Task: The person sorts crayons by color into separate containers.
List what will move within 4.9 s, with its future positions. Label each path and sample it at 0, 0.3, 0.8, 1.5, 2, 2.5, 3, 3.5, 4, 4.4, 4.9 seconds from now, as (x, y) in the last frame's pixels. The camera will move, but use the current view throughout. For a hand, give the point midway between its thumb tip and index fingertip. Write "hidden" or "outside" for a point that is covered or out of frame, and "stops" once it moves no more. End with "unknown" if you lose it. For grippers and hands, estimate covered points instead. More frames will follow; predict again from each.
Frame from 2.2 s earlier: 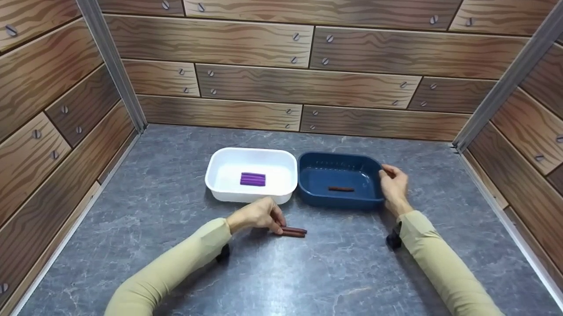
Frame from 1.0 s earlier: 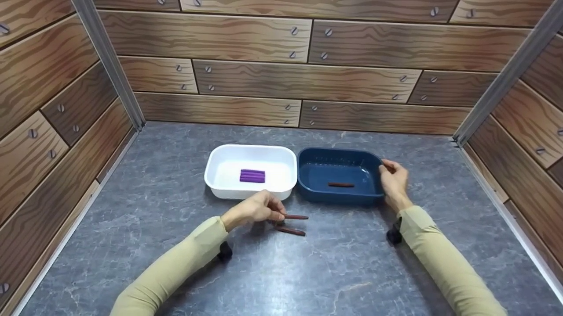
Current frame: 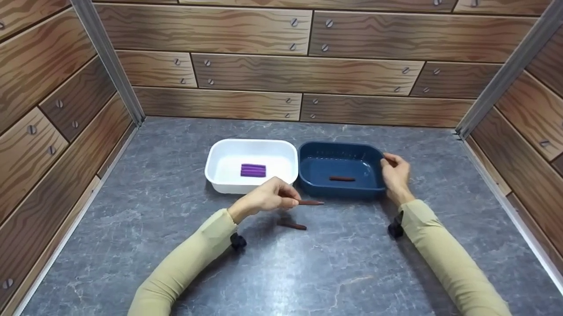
brown crayon: (310, 203) (314, 196) (318, 184) (328, 172) (338, 164) (344, 163) (345, 164) (344, 170) (342, 175) stops
left hand: (306, 207) (310, 200) (315, 189) (326, 178) (334, 170) (341, 168) (343, 169) (343, 174) stops

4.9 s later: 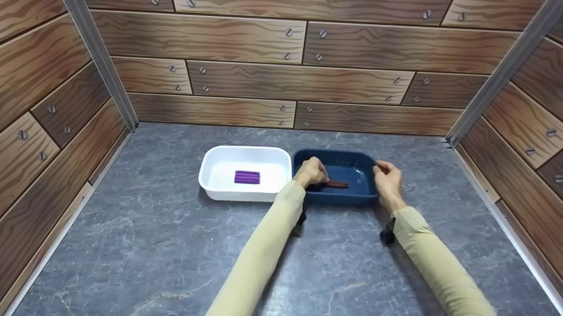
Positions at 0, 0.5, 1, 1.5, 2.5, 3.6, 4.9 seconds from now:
left hand: (336, 183) (339, 175) (333, 177) (326, 185) (293, 213) (284, 229) (284, 233)

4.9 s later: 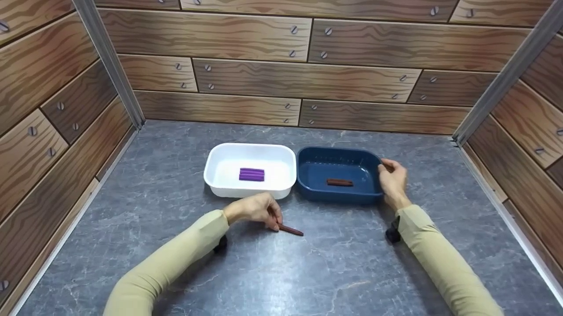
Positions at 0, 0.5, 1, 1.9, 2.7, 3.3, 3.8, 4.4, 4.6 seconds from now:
brown crayon: (290, 230) (292, 227) (300, 221) (314, 206) (325, 186) (331, 173) (340, 167) (346, 166) (345, 165)
left hand: (288, 230) (290, 226) (296, 223) (309, 210) (321, 191) (327, 179) (336, 174) (342, 171) (342, 171)

